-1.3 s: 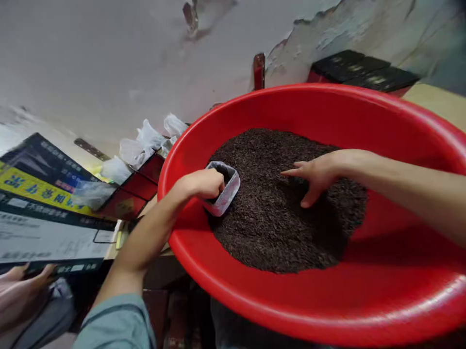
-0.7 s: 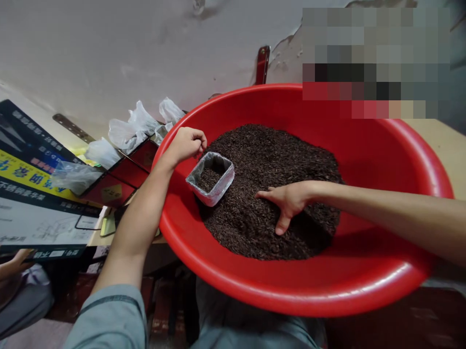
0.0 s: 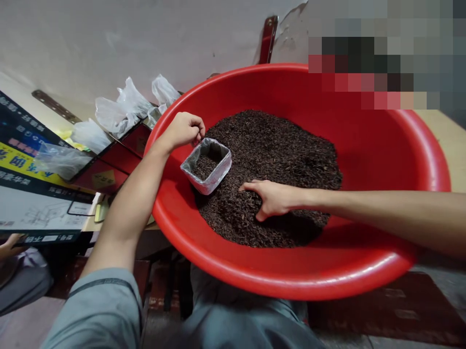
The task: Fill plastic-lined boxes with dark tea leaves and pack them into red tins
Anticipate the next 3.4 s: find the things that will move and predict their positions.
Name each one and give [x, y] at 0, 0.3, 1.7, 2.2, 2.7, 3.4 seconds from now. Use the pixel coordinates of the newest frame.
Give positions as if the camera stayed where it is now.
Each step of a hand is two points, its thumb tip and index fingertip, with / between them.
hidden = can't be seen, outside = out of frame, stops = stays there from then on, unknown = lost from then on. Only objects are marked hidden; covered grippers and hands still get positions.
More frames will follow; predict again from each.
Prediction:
left hand: [197, 134]/[205, 137] [193, 132]/[202, 134] [200, 152]/[210, 155] [212, 156]/[215, 154] [203, 151]/[217, 152] [192, 158]/[196, 164]
right hand: [259, 218]/[238, 191] [252, 197]/[235, 181] unknown

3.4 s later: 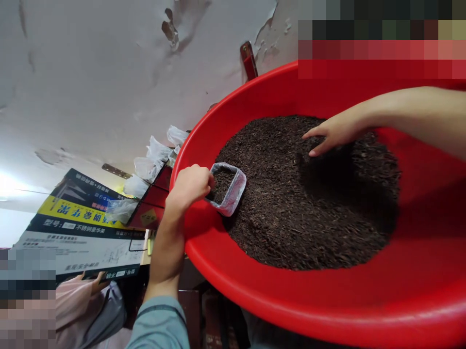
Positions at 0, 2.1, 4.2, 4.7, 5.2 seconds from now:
left hand: [207, 186]/[213, 189] [211, 175]/[213, 183] [211, 160]/[221, 157] [205, 156]/[214, 152] [202, 159]/[208, 157]
right hand: [306, 153]/[299, 138] [295, 164]/[293, 153] [299, 144]/[315, 143] [283, 178]/[266, 172] [209, 192]/[200, 183]

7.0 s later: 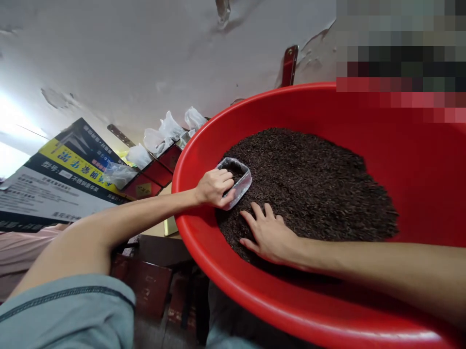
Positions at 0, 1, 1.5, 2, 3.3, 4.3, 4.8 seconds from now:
left hand: [235, 190]/[227, 193] [237, 192]/[233, 185] [221, 166]/[228, 176] [183, 141]/[205, 158] [242, 169]/[244, 153] [228, 148]/[216, 132] [217, 153]/[221, 181]
right hand: [241, 238]/[242, 212] [255, 203]/[247, 188] [254, 164]/[254, 154] [214, 179]/[209, 165] [275, 182]/[278, 167] [273, 191]/[276, 180] [263, 190]/[261, 174]

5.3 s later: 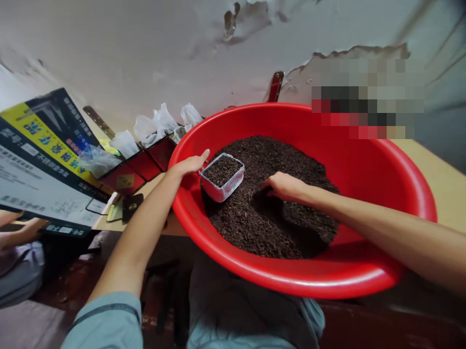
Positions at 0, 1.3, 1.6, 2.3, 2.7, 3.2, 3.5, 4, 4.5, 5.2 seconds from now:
clear plastic liner bag: [223, 176] [223, 176] [223, 176] [225, 171] [224, 163] [223, 161] [223, 163] [226, 162] [230, 160] [218, 164]
left hand: [211, 150]/[207, 169] [216, 158]/[214, 173] [216, 158]/[213, 170] [210, 163]/[220, 151] [213, 169]/[202, 156] [207, 186]/[189, 142] [201, 173]/[201, 176] [208, 179]/[211, 181] [216, 185]/[211, 169] [211, 195]/[206, 166]
right hand: [270, 194]/[263, 193] [223, 193]/[213, 168] [220, 194]/[210, 167] [227, 162]/[232, 161] [233, 155]/[229, 149] [250, 155]/[240, 127] [240, 148]/[238, 153] [240, 150]/[235, 154] [240, 174]/[220, 149] [214, 166]/[214, 169]

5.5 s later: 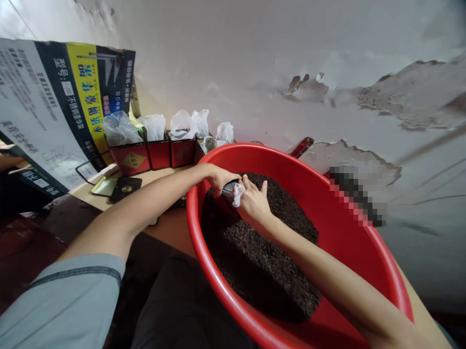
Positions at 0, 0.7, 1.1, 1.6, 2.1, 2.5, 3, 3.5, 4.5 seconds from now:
clear plastic liner bag: [236, 193] [248, 215] [230, 185] [230, 180] [246, 194] [234, 177] [237, 182] [244, 200] [245, 195]
left hand: [217, 196]/[242, 185] [218, 188]/[225, 180] [233, 225]/[226, 187] unknown
right hand: [237, 195]/[234, 182] [235, 210]/[226, 214] [228, 190]/[223, 185] [228, 181]/[227, 174] [233, 187]/[225, 165] [232, 171]/[228, 173] [239, 181]/[241, 182] [241, 194]/[235, 176] [250, 208]/[239, 208]

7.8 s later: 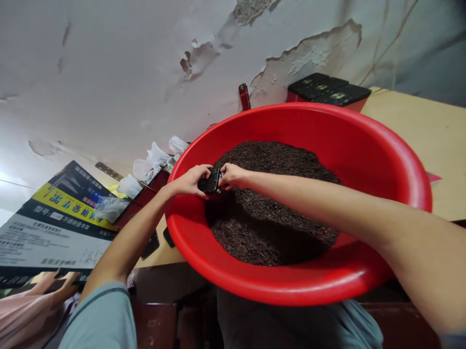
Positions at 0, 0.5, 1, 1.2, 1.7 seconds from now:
left hand: [208, 198]/[207, 180] [216, 200]/[219, 168] stops
right hand: [217, 188]/[216, 175] [215, 170]/[219, 178] [214, 170]/[220, 180] [213, 171]/[217, 180] [212, 189]/[211, 181]

